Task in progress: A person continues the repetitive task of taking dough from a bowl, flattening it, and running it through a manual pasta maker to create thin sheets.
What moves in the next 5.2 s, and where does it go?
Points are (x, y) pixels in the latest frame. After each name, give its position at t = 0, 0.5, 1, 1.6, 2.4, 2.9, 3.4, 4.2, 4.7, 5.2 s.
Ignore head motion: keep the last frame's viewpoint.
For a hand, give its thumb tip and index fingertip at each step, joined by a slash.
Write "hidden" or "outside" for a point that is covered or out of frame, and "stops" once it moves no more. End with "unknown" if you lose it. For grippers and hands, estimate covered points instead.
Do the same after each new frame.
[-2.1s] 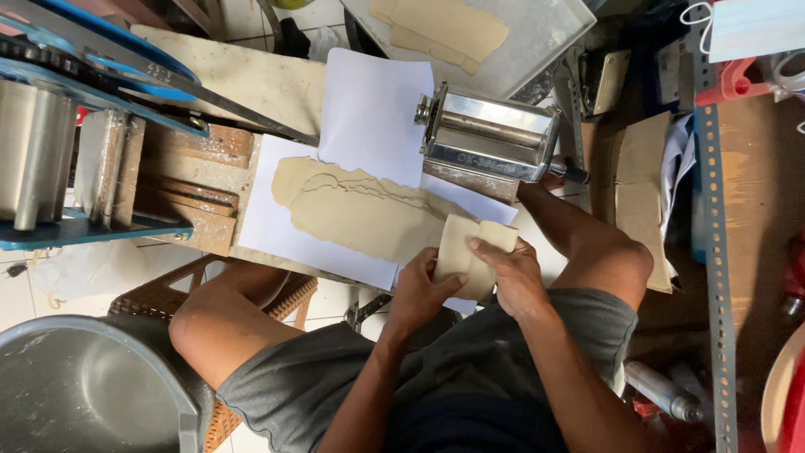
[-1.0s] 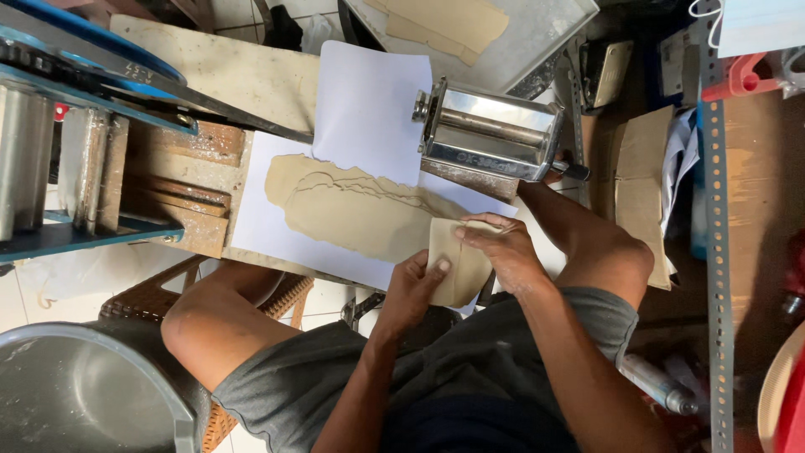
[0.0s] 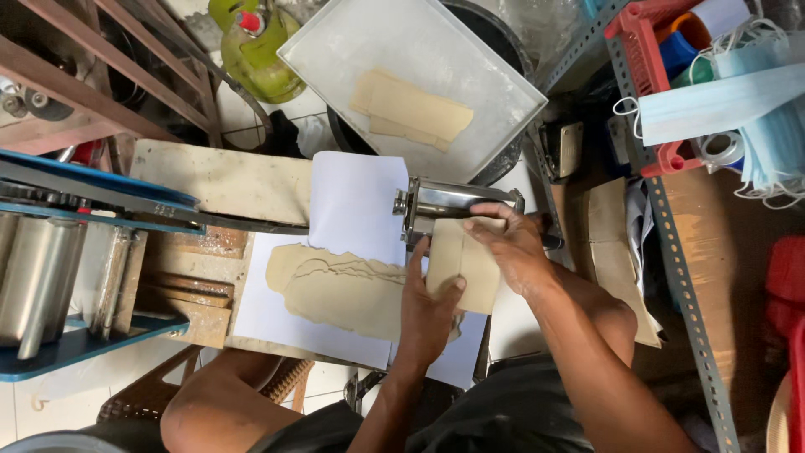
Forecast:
smooth rectangular dough sheet: (463, 264) (483, 219) (481, 199) (473, 213) (477, 214) (468, 252) (479, 241) hidden hidden hidden
pasta maker crank handle: hidden hidden hidden hidden (528, 246) (529, 275) (527, 278) (548, 275) (567, 222) (547, 213)
left hand: (462, 280)/(422, 239) (461, 258)/(465, 200) (473, 201)/(481, 182) (468, 205)/(481, 195) (485, 212)/(487, 198) (463, 272)/(472, 260) (468, 241)/(471, 211) (512, 230)/(492, 186) (517, 233)/(495, 186) (515, 247)/(497, 187)
right hand: (462, 226)/(471, 209) (487, 220)/(482, 207) (492, 222)/(497, 214) (496, 231)/(497, 227) (518, 281)/(532, 255) (519, 299)/(531, 310) (519, 309)/(529, 313) (567, 319)/(576, 292) (616, 216)/(607, 202) (576, 176)/(568, 184)

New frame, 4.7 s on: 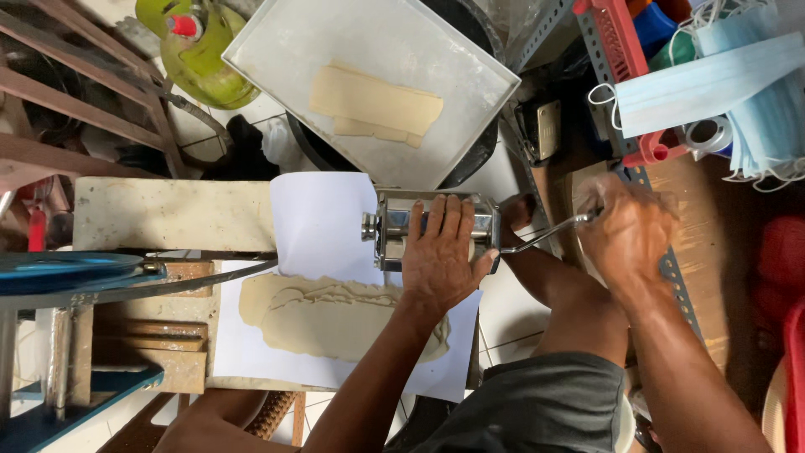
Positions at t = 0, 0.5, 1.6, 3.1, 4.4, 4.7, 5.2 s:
pasta maker crank handle: (548, 232) (528, 211) (514, 288) (552, 235) (512, 274) (515, 292) (532, 306)
left hand: (496, 251)/(467, 202) (496, 264)/(470, 202) (481, 258)/(468, 210) stops
right hand: (601, 219)/(590, 205) (557, 168)/(549, 177) (512, 319)/(514, 310) (601, 214)/(583, 193) (514, 281)/(518, 283) (513, 320)/(519, 308) (549, 360)/(550, 341)

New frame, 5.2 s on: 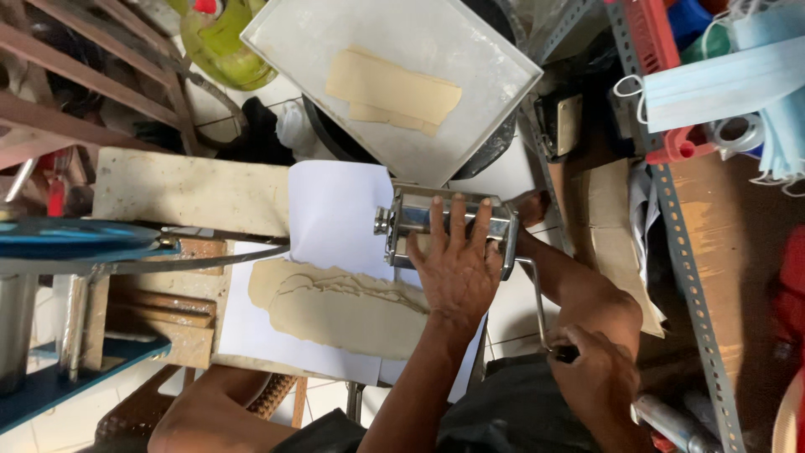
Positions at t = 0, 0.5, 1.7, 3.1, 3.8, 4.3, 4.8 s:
smooth rectangular dough sheet: (428, 245) (424, 240) (431, 236) hidden (454, 236) (447, 240) (450, 358)
pasta maker crank handle: (538, 302) (561, 274) (527, 232) (546, 295) (561, 225) (523, 252) (525, 265)
left hand: (492, 245)/(485, 202) (489, 240)/(484, 200) (489, 236)/(486, 201) (498, 250)/(474, 205) (431, 270)/(434, 274) (428, 263)/(427, 254) (464, 423)/(463, 430)
right hand: (552, 357)/(554, 339) (608, 284)/(599, 275) (538, 207)/(535, 216) (562, 335)/(567, 325) (604, 195)/(591, 181) (506, 250)/(512, 241) (459, 326)/(433, 340)

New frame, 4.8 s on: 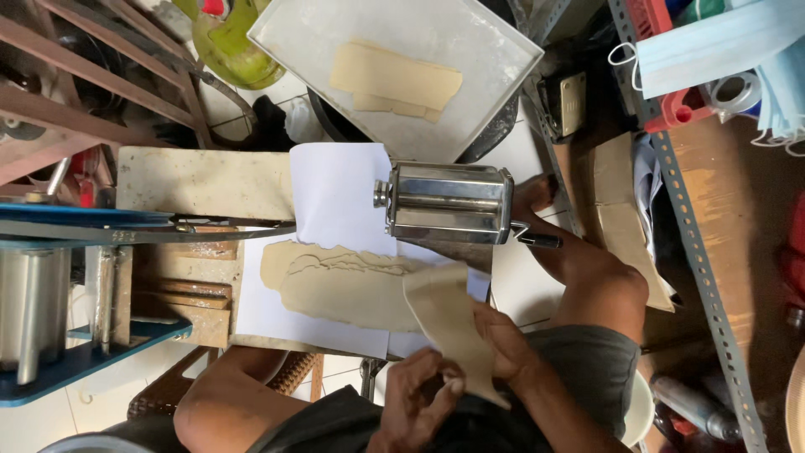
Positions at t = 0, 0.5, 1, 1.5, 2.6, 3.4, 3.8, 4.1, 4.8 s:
smooth rectangular dough sheet: (453, 325) (462, 258) (460, 276) (445, 199) (429, 192) (456, 243) (458, 268) (443, 282) (443, 274)
pasta maker crank handle: (526, 235) (526, 235) (526, 235) hidden hidden (515, 227) (519, 252) (543, 249) (529, 205)
left hand: (462, 378)/(462, 387) (441, 333)/(437, 329) (441, 289)/(455, 298) (432, 171)/(441, 179) (400, 176)/(417, 178) (423, 234)/(446, 233) (430, 280)/(439, 275) (422, 317)/(429, 301) (428, 323)/(437, 311)
right hand: (463, 298)/(438, 312) (491, 257)/(479, 228) (506, 261)/(496, 243) (482, 210)/(481, 194) (481, 206)/(481, 194) (527, 259)/(538, 226) (520, 299)/(525, 289) (556, 295)/(562, 272) (542, 201)/(553, 185)

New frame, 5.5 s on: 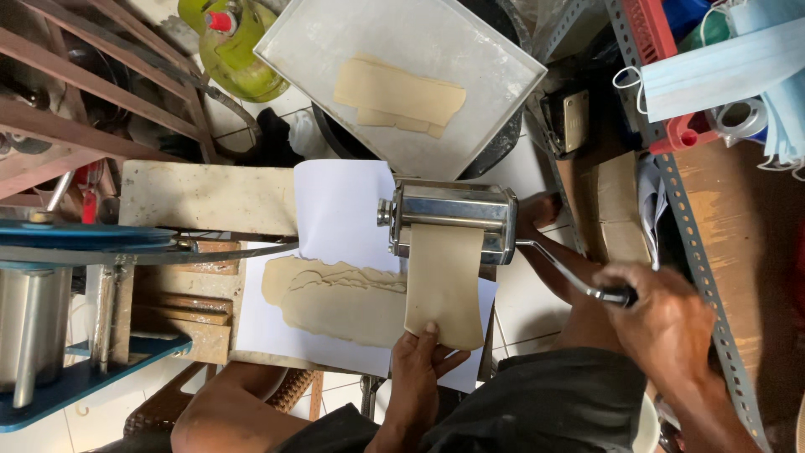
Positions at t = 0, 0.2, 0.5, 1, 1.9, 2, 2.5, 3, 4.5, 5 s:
smooth rectangular dough sheet: (444, 284) (446, 284) (450, 281) (449, 269) (452, 260) (455, 260) (462, 252) (456, 237) (489, 362) (481, 335)
pasta maker crank handle: (562, 268) (567, 220) (542, 205) (531, 277) (535, 220) (530, 233) (555, 285) (544, 208) (535, 205) (535, 205)
left hand: (430, 322)/(445, 311) (433, 314)/(446, 303) (433, 303)/(447, 293) (434, 286)/(446, 277) (444, 271)/(453, 278) (427, 277)/(430, 267) (426, 243)/(434, 245) (431, 261)/(435, 259) outside/(481, 437) (392, 356)/(402, 321)
right hand: (615, 282)/(606, 271) (618, 193)/(610, 182) (578, 158)/(561, 151) (530, 317)/(539, 319) (545, 195)/(543, 183) (544, 204)/(545, 215) (576, 338)/(584, 322) (545, 178)/(561, 164) (493, 443)/(485, 439) outside

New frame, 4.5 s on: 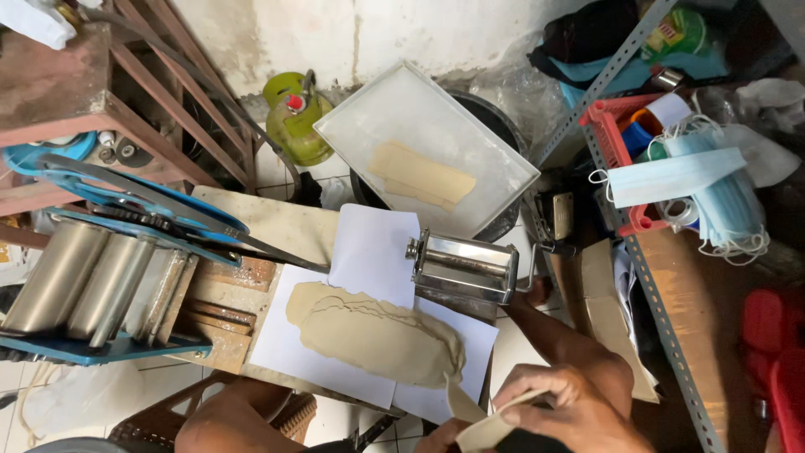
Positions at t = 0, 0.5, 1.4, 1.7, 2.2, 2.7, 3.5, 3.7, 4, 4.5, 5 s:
smooth rectangular dough sheet: (484, 420) (479, 388) (454, 267) (460, 152) (424, 171) stops
ragged-edged dough sheet: (411, 350) (411, 350) (411, 350) (411, 350) (411, 350) (411, 350) (383, 357) (413, 370) (443, 380) (468, 421) (381, 352)
left hand: outside/(486, 439) (416, 353)/(422, 332) (398, 185)/(401, 178) (369, 63)/(370, 63) (335, 328)/(319, 302) (336, 337)/(302, 312) (425, 386)/(426, 384) (474, 405)/(477, 393) (407, 356)/(404, 333) (459, 370)/(505, 358) (321, 349)/(360, 333)
right hand: (502, 415)/(495, 414) (704, 432)/(681, 420) (536, 254)/(552, 260) (542, 128)/(544, 124) (519, 343)/(522, 333) (427, 368)/(439, 332) (468, 344)/(433, 352) (479, 383)/(474, 375) (500, 382)/(496, 368) (514, 405)/(501, 394) (457, 332)/(453, 320)

